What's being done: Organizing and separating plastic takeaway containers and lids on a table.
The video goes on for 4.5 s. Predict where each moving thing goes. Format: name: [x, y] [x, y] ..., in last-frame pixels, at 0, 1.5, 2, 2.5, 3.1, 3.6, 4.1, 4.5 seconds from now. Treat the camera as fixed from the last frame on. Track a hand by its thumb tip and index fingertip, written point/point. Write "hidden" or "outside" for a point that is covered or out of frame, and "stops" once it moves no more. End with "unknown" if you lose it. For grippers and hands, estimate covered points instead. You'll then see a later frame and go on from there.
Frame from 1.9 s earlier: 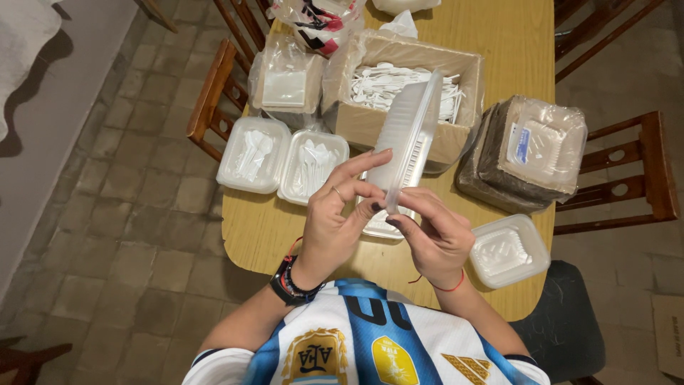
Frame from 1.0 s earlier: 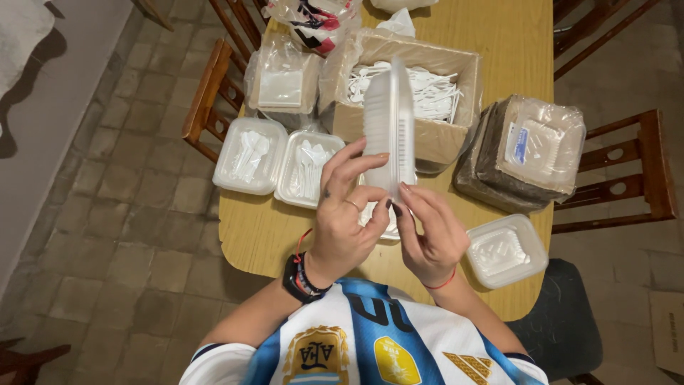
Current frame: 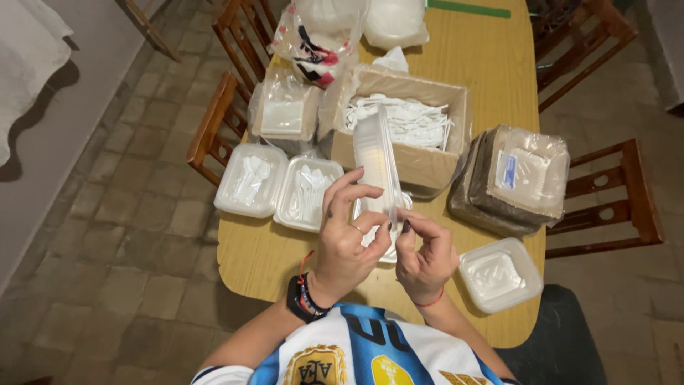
clear plastic container: [377, 160] [336, 149] [308, 146] [326, 154] [379, 148] [375, 158] [370, 181] [368, 175]
clear plastic container: hidden [432, 152] [380, 220] [377, 231] [381, 254] stops
left hand: [383, 223]/[383, 220] [295, 181]/[296, 184] [271, 181]/[271, 181] [290, 186]/[291, 188] [379, 206]/[374, 203] [383, 212]/[379, 208] [390, 244]/[357, 155] [373, 220]/[369, 216]
right hand: [406, 224]/[413, 221] [427, 209]/[433, 201] [370, 256]/[368, 249] [372, 247]/[377, 230] [385, 216]/[387, 196] [386, 227]/[388, 204] [400, 229]/[397, 197] [403, 217]/[403, 185]

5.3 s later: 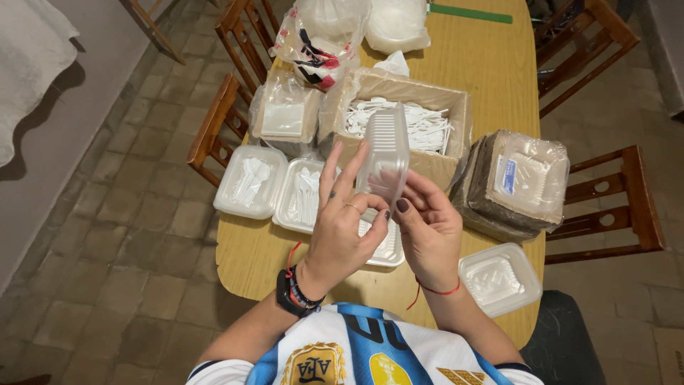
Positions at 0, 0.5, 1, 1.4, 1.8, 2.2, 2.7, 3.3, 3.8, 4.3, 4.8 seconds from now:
clear plastic container: [385, 153] [378, 153] [369, 159] [365, 158] [366, 154] [368, 157] [370, 159] [366, 155] [364, 152] [354, 155] [353, 156]
left hand: [382, 212]/[380, 210] [379, 214]/[376, 210] [375, 211]/[371, 209] [375, 210]/[369, 210] [376, 210]/[371, 209] [379, 215]/[375, 212] [379, 216]/[375, 215] [379, 212]/[375, 211] [385, 206]/[374, 204] [372, 200]/[368, 201] [374, 200]/[367, 202]
right hand: [401, 205]/[404, 172] [392, 205]/[399, 176] [386, 205]/[386, 187] [389, 203]/[387, 190] [390, 206]/[391, 187] [395, 200]/[393, 193] [399, 198]/[393, 191] [403, 194]/[399, 186] [397, 192]/[394, 185] [384, 198]/[384, 191] [385, 198]/[386, 192]

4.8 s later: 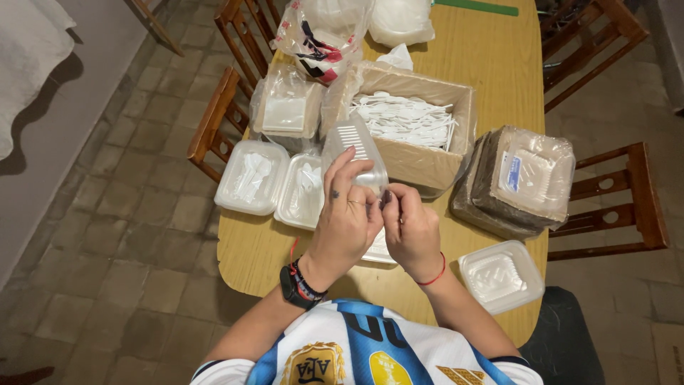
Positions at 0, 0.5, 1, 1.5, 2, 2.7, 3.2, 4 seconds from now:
clear plastic container: [355, 153] [353, 152] [360, 154] [342, 154] [325, 163] [304, 164] [326, 171] [373, 151]
clear plastic container: hidden hidden hidden [373, 165] [370, 167] [383, 216] [384, 219] [375, 236]
left hand: [376, 198]/[369, 200] [374, 198]/[366, 201] [371, 197]/[363, 199] [337, 187]/[333, 184] [322, 178]/[317, 176] [285, 173]/[277, 172] [305, 177]/[298, 175] [363, 190]/[358, 182]
right hand: [387, 196]/[388, 190] [388, 195]/[388, 192] [387, 196]/[389, 193] [410, 190]/[405, 185] [377, 223]/[378, 217] [370, 254]/[369, 249] [367, 259]/[372, 245] [382, 220]/[380, 205]

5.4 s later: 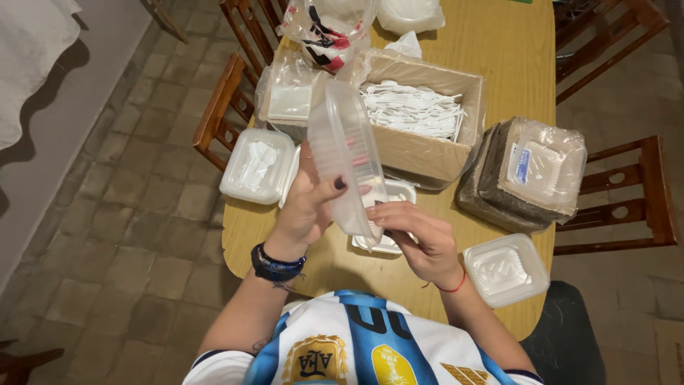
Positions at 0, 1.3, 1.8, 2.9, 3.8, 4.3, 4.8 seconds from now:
clear plastic container: [346, 155] [357, 151] [360, 153] [348, 137] [376, 144] [359, 125] [352, 146]
clear plastic container: hidden hidden hidden hidden hidden [395, 144] [408, 149]
left hand: [343, 185]/[325, 128] [364, 171]/[331, 117] [366, 170]/[345, 120] [366, 161]/[306, 111] [376, 201]/[378, 196] [330, 166]/[329, 164] [319, 164]/[321, 163]
right hand: [389, 228]/[382, 222] [388, 236]/[397, 217] [390, 239]/[400, 222] [382, 212]/[390, 213] [390, 201]/[386, 212] [402, 202]/[398, 212] [430, 181]/[441, 175]

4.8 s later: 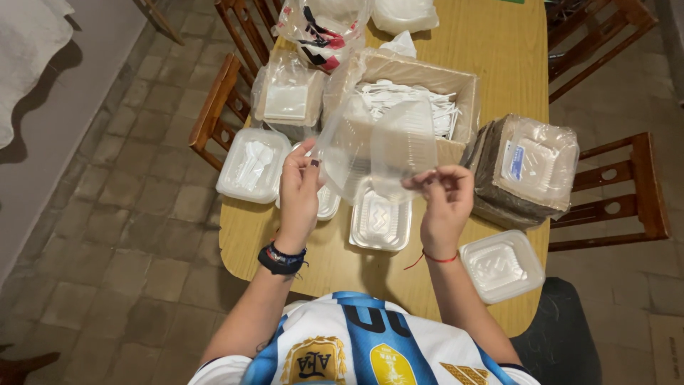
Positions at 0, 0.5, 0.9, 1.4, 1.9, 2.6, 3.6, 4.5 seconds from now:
clear plastic container: [347, 144] [291, 114] [303, 121] [384, 148] [388, 199] [386, 207] [401, 231] [401, 231]
clear plastic container: [404, 148] [382, 201] [381, 206] [383, 215] hidden hidden hidden hidden
clear plastic container: [539, 161] [539, 161] [539, 161] [539, 161] [539, 161] [539, 161] [439, 140] [402, 173]
left hand: [314, 163]/[317, 162] [243, 157]/[247, 155] [254, 159]/[256, 161] [323, 170]/[325, 165] [350, 230]/[350, 235] [345, 234]/[339, 248] [425, 212]/[428, 202] [394, 201]/[396, 198]
right hand: [426, 179]/[437, 173] [381, 229]/[371, 212] [369, 242]/[359, 223] [428, 182]/[423, 166] [410, 211]/[416, 199] [443, 201]/[452, 189] [438, 205]/[440, 192] [396, 229]/[398, 203]

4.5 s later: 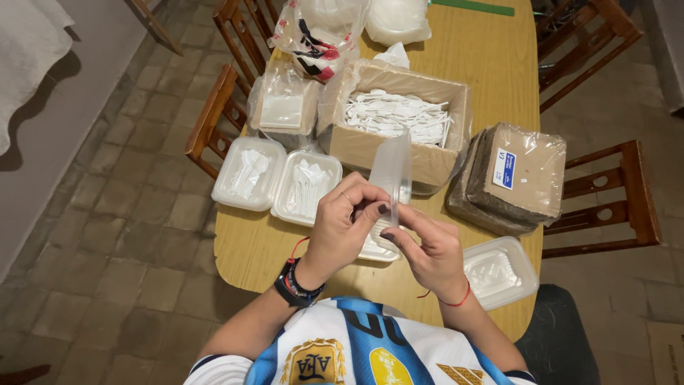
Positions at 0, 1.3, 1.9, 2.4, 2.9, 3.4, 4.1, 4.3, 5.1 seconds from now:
clear plastic container: [392, 176] [372, 154] [359, 152] [296, 119] [293, 118] [381, 156] [377, 218] [374, 220] [384, 216]
clear plastic container: hidden hidden [405, 141] [447, 171] [379, 214] [379, 225] hidden hidden hidden
left hand: [384, 203]/[386, 201] [379, 203]/[385, 201] [368, 203]/[371, 206] [295, 181]/[300, 184] [288, 175]/[296, 179] [344, 204]/[350, 209] [346, 248]/[348, 254] [343, 247]/[345, 254] [370, 225]/[365, 237]
right hand: [387, 232]/[388, 206] [393, 207]/[391, 193] [439, 179]/[446, 179] [455, 187]/[473, 171] [365, 253]/[355, 236] [446, 195]/[428, 181] [401, 232]/[411, 211] [398, 233]/[406, 212] [460, 277]/[468, 277]

